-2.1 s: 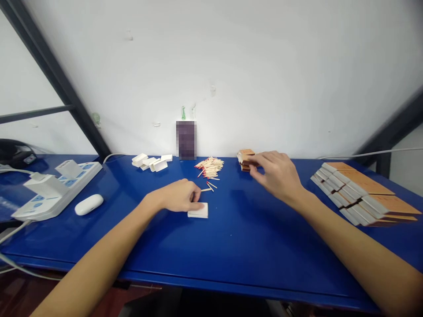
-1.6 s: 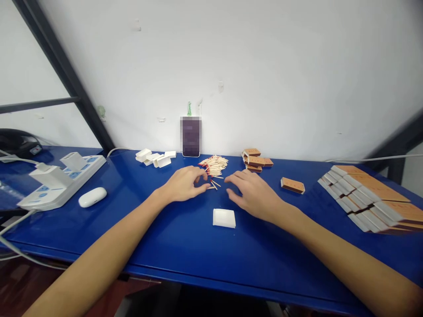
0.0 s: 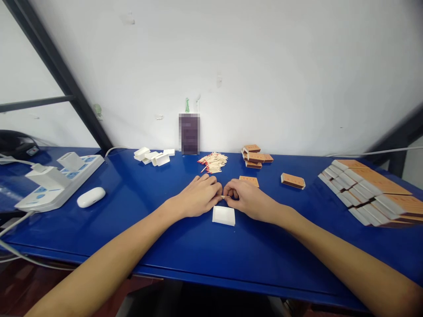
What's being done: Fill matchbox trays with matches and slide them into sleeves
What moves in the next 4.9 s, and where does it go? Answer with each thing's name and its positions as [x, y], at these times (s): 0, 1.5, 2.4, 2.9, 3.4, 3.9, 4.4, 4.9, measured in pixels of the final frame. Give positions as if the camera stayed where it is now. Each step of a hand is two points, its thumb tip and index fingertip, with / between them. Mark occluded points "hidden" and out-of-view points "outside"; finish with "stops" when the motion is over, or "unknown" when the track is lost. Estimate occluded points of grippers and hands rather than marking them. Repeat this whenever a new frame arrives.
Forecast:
small bunch of red-tipped matches: [223, 196] [222, 210] stops
small bunch of red-tipped matches: hidden hidden hidden [215, 173] [221, 196] [221, 192] [218, 188] [221, 187]
left hand: [222, 196]/[216, 197] [226, 223]/[221, 205] [209, 180]/[206, 178] [205, 178]/[205, 174] [202, 176]/[208, 175] [204, 179]/[211, 176] [207, 187]/[216, 182] [214, 190]/[219, 186]
right hand: [227, 198]/[225, 199] [223, 213]/[228, 216] [228, 185]/[222, 186] [221, 177]/[216, 177] [228, 193]/[225, 198] [227, 189]/[224, 193] [224, 185]/[218, 189] [230, 186]/[220, 180]

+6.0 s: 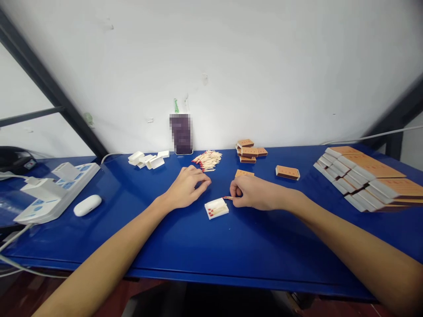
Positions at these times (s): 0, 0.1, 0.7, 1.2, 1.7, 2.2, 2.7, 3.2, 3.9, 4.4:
white matchbox tray: [216, 209] [216, 209] [211, 194] [218, 208] stops
small bunch of red-tipped matches: [229, 198] [230, 200] [229, 196] [224, 206] hidden hidden hidden hidden hidden hidden
red-tipped match: hidden hidden hidden hidden [234, 189] [237, 190] [224, 194] [221, 204] hidden hidden
small bunch of red-tipped matches: hidden hidden hidden hidden hidden hidden hidden [217, 175] [217, 176] [220, 186]
left hand: [210, 183]/[211, 186] [212, 187]/[211, 190] [212, 204]/[206, 194] [222, 220]/[214, 204] [206, 182]/[204, 182] [197, 179]/[202, 181] [198, 181]/[202, 182] [194, 181]/[197, 181] [217, 207]/[214, 206] [210, 192]/[207, 192]
right hand: [236, 202]/[236, 201] [240, 205]/[241, 204] [238, 199]/[238, 200] [226, 206]/[227, 206] [240, 200]/[244, 204] [235, 187]/[240, 193] [231, 196]/[235, 200] [229, 202]/[232, 208] [231, 178]/[215, 174] [225, 183]/[228, 187]

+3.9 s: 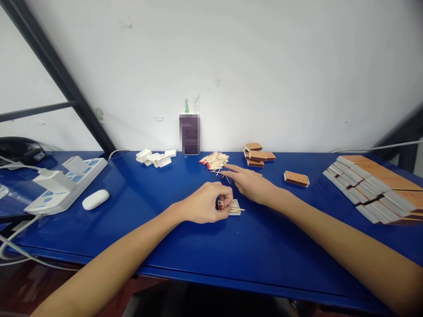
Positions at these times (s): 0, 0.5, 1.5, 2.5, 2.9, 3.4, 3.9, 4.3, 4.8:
small bunch of red-tipped matches: [224, 177] [227, 188] [221, 188] [233, 192] [234, 193] [235, 193] hidden hidden hidden
left hand: [225, 209]/[223, 208] [218, 193]/[215, 193] [209, 179]/[217, 173] [206, 182]/[203, 185] [223, 193]/[223, 196] [217, 181]/[216, 188] [217, 193]/[216, 196] [218, 199]/[217, 202] [226, 208]/[223, 208]
right hand: [239, 181]/[222, 176] [233, 185]/[235, 189] [224, 189]/[221, 189] [238, 196]/[241, 198] [242, 193]/[244, 198] [243, 195]/[247, 199] [232, 209]/[232, 206] [233, 207]/[234, 208] [237, 203]/[234, 204]

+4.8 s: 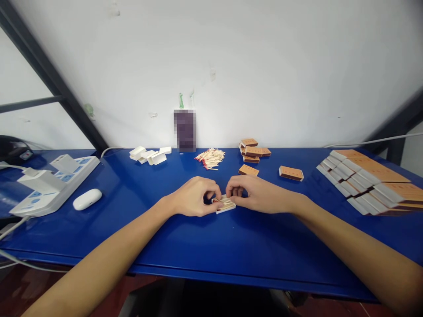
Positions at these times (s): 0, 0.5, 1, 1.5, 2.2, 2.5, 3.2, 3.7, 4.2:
small bunch of red-tipped matches: hidden hidden hidden [212, 175] [221, 181] [220, 181] [220, 183] stops
left hand: [221, 204]/[219, 204] [212, 177]/[208, 187] [205, 177]/[208, 169] [206, 178]/[208, 171] [205, 179]/[212, 177] [209, 182]/[214, 178] [206, 176]/[211, 175] [203, 176]/[205, 164] [202, 179]/[210, 172]
right hand: [232, 199]/[230, 200] [227, 200]/[232, 203] [222, 177]/[217, 176] [219, 175]/[216, 177] [227, 175]/[227, 180] [229, 176]/[226, 180] [222, 185]/[222, 183] [223, 173]/[218, 173] [220, 171]/[217, 173]

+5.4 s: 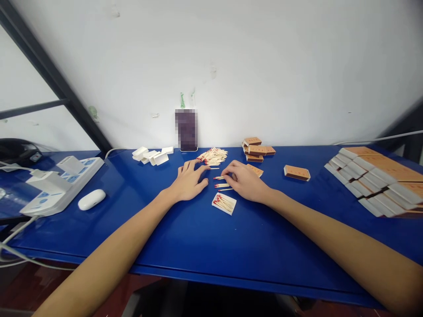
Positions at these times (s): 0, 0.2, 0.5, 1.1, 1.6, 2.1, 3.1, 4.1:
small bunch of red-tipped matches: [223, 186] [223, 186] [222, 183] [228, 186] [228, 183] [226, 196] [227, 203] [227, 203]
left hand: [206, 179]/[210, 170] [208, 179]/[211, 172] [213, 181]/[217, 176] [220, 186]/[225, 187] [221, 186]/[222, 187] [220, 179]/[219, 182] [224, 194]/[223, 196] [218, 190]/[222, 191]
right hand: [225, 175]/[222, 179] [226, 175]/[221, 179] [225, 187]/[218, 178] [227, 186]/[228, 189] [225, 184]/[228, 188] [227, 199]/[232, 207] [236, 195]/[230, 195] [232, 188]/[234, 190]

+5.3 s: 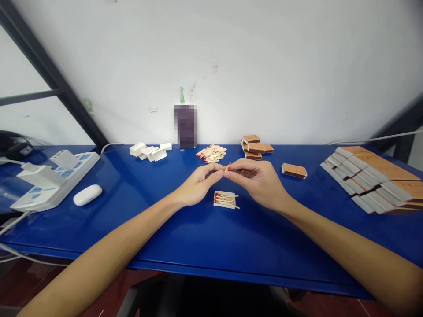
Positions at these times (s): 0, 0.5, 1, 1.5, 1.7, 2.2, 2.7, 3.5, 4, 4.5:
small bunch of red-tipped matches: hidden hidden hidden hidden hidden hidden [212, 163] [218, 182] [228, 186] [227, 189]
left hand: [227, 171]/[227, 178] [222, 211]/[218, 193] [219, 205]/[215, 192] [220, 210]/[218, 194] [223, 212]/[220, 196] [225, 215]/[217, 198] [202, 174]/[201, 177] [226, 186]/[223, 179] [216, 179]/[220, 178] [219, 188]/[222, 185]
right hand: [225, 173]/[223, 174] [226, 199]/[225, 199] [230, 207]/[227, 190] [229, 204]/[230, 201] [231, 203]/[230, 201] [229, 186]/[230, 192] [216, 165]/[211, 163] [224, 182]/[223, 187] [234, 186]/[233, 189] [235, 188]/[232, 190]

